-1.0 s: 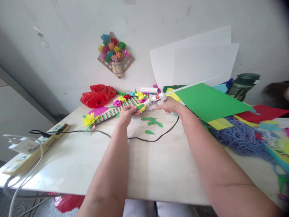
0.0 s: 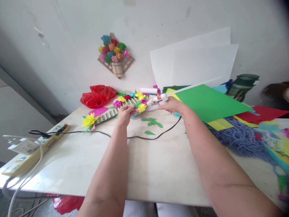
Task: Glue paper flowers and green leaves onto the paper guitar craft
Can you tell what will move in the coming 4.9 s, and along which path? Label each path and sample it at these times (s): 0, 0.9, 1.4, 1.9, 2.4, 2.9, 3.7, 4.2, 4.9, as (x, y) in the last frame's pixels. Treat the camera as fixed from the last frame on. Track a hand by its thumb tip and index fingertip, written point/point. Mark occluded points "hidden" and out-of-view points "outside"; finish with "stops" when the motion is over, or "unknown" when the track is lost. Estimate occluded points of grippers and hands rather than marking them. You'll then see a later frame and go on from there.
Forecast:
paper guitar craft with flowers: (125, 105) (125, 105) (125, 105) (125, 105) (125, 105) (125, 105) (119, 105) stops
white hot glue gun: (159, 99) (164, 115) (167, 117) stops
green paper leaf: (137, 105) (140, 105) (136, 104) (139, 105) (144, 100) (147, 99) (147, 99) (144, 100) (143, 105)
left hand: (135, 106)/(133, 108) (137, 107)/(136, 109) (134, 105)/(132, 108) (138, 104)/(137, 107) (143, 104)/(142, 106) (115, 104)/(117, 103) (137, 118)/(136, 107) (137, 115)/(139, 109) (136, 113)/(139, 111)
right hand: (157, 109)/(157, 105) (171, 122)/(166, 116) (160, 105)/(161, 106) (141, 107)/(139, 103) (145, 103)/(142, 104) (149, 98)/(149, 100) (150, 98)/(152, 100) (148, 101)/(149, 103) (146, 105)/(148, 106)

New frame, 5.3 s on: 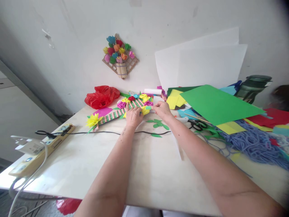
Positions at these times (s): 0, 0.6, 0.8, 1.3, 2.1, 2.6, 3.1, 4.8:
green paper leaf: (149, 108) (145, 110) (144, 108) (142, 110) (141, 111) hidden hidden hidden
left hand: (141, 113)/(143, 111) (140, 114)/(141, 111) (139, 114)/(140, 111) (139, 114)/(140, 111) (139, 113)/(140, 111) (135, 112)/(137, 111) (139, 114)/(141, 113) (117, 117)/(114, 114)
right hand: (152, 107)/(153, 109) (149, 108)/(149, 109) (147, 109)/(147, 109) (144, 110)/(145, 108) (143, 109)/(145, 108) (149, 110)/(147, 111) (146, 114)/(145, 119) (159, 101)/(160, 104)

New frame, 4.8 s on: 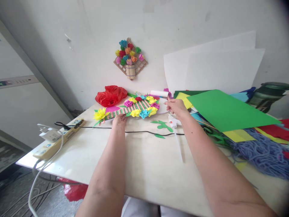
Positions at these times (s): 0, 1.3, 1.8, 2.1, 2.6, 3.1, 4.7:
paper guitar craft with flowers: (132, 108) hidden hidden (139, 108) (137, 108) (122, 108) (140, 109)
right hand: (165, 103)/(165, 105) (170, 107)/(171, 108) (175, 119)/(176, 116) (177, 119)/(177, 115) (180, 116)/(178, 115) (180, 115)/(178, 116) (173, 121)/(172, 121)

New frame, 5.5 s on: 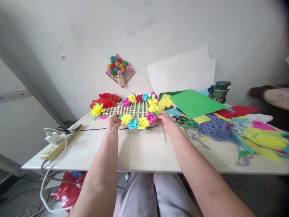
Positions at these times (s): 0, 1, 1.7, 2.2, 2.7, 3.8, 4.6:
left hand: (118, 115)/(115, 114) (121, 115)/(120, 113) (120, 115)/(118, 113) (117, 112)/(118, 112) (117, 111)/(121, 110) (112, 117)/(116, 113) (121, 116)/(118, 116)

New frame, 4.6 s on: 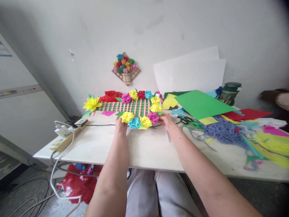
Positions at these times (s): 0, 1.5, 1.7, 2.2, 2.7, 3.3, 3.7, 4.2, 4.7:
paper guitar craft with flowers: (131, 107) (131, 104) (131, 105) (131, 106) (131, 109) (131, 110) (128, 110) (126, 110) (125, 110)
left hand: (126, 114)/(124, 113) (124, 108)/(120, 104) (125, 109)/(121, 106) (125, 111)/(122, 112) (124, 114)/(123, 114) (125, 114)/(122, 114) (121, 112)/(120, 116) stops
right hand: (156, 116)/(158, 115) (155, 116)/(156, 114) (155, 116)/(156, 114) (155, 116)/(154, 114) (155, 115)/(156, 115) (156, 115)/(156, 114) (157, 113)/(156, 113) (152, 115)/(155, 121) (159, 111)/(161, 114)

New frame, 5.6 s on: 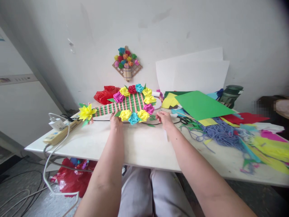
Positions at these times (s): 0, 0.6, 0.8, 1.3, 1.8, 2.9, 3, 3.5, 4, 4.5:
right hand: (156, 112)/(157, 116) (147, 118)/(148, 122) (147, 118)/(149, 122) (152, 114)/(154, 116) (147, 118)/(148, 122) (160, 108)/(160, 111) (163, 107)/(162, 109) (157, 110)/(157, 111) (163, 108)/(162, 109) (158, 111)/(159, 112)

